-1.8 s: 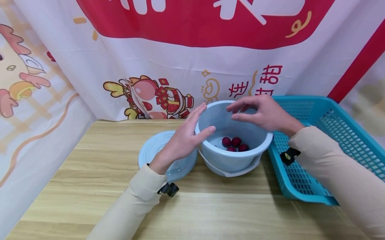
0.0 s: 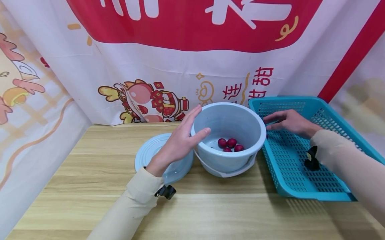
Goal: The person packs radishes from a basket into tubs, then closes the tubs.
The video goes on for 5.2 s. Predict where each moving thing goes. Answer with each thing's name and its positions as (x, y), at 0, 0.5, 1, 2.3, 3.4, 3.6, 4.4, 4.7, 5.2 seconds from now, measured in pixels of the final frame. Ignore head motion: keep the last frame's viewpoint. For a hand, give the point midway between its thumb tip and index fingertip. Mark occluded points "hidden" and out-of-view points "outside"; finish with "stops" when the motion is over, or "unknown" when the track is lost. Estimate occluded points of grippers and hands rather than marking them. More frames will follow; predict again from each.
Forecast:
small red radish: hidden hidden hidden (268, 103) (247, 108) (241, 115) (235, 129) stops
right hand: (261, 123) (260, 126) (259, 127) (265, 101) (245, 105) (239, 113) (233, 129) stops

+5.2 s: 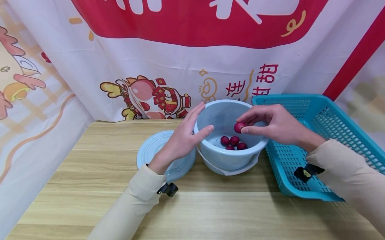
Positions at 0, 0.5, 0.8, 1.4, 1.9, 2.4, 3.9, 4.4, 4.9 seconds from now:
small red radish: hidden hidden hidden hidden hidden hidden hidden (274, 118) (272, 102)
right hand: (236, 126) (236, 126) (237, 125) (257, 105) (269, 109) (266, 124) (265, 131) (269, 117) (268, 101)

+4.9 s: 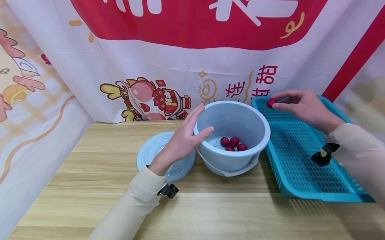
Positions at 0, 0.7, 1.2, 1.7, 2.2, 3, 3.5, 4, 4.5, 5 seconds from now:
small red radish: (271, 103) (247, 100) (232, 107) (225, 113) (226, 115) (217, 143) stops
right hand: (268, 101) (244, 98) (230, 106) (224, 112) (224, 114) (224, 115) (225, 111) (223, 104) (200, 98) (169, 97)

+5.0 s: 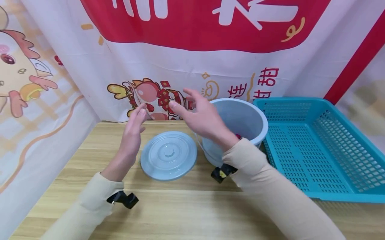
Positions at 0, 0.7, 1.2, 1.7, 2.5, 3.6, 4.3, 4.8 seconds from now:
round light blue lid: (168, 155) (168, 155) (168, 155) (162, 156) (161, 156) (157, 154) (144, 141) (149, 129)
left hand: (142, 106) (128, 126) (132, 132) (131, 137) (131, 137) (130, 142) (115, 129) (120, 116)
right hand: (173, 96) (162, 122) (168, 131) (170, 140) (171, 144) (172, 143) (164, 128) (172, 116)

